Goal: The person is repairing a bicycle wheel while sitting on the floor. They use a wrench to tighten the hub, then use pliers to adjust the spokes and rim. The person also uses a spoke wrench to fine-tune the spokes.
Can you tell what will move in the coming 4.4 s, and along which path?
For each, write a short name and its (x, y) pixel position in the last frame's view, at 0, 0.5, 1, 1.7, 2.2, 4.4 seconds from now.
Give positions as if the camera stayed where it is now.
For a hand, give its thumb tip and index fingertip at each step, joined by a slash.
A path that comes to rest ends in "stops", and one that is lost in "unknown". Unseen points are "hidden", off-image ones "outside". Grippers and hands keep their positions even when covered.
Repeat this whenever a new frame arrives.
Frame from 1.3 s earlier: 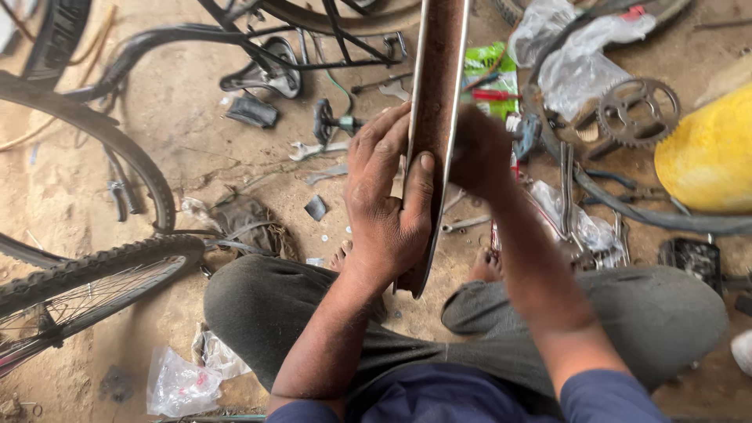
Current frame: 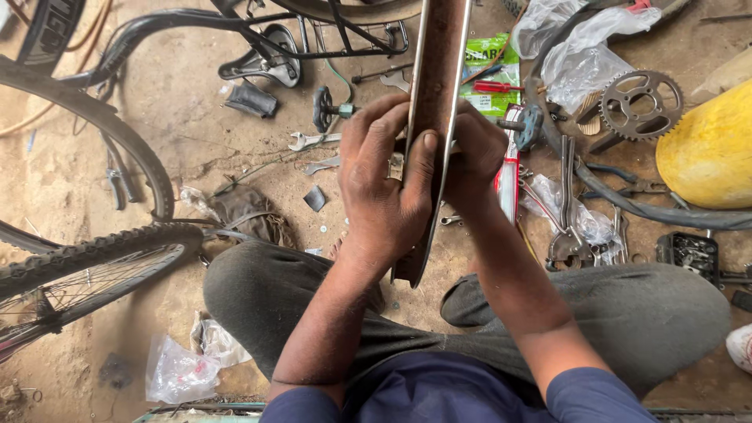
rusty metal bicycle wheel rim: (434, 115) (434, 118) (434, 120) (435, 109) (435, 104) (414, 171)
left hand: (427, 135)/(417, 106) (399, 137)/(397, 104) (399, 140)/(398, 114) (430, 148)/(413, 106) (429, 132)/(416, 90) (373, 215)/(388, 216)
right hand: (420, 130)/(432, 129) (431, 142)/(419, 116) (419, 150)/(431, 130) (461, 122)/(476, 104) (442, 138)/(441, 122) (482, 84)/(476, 101)

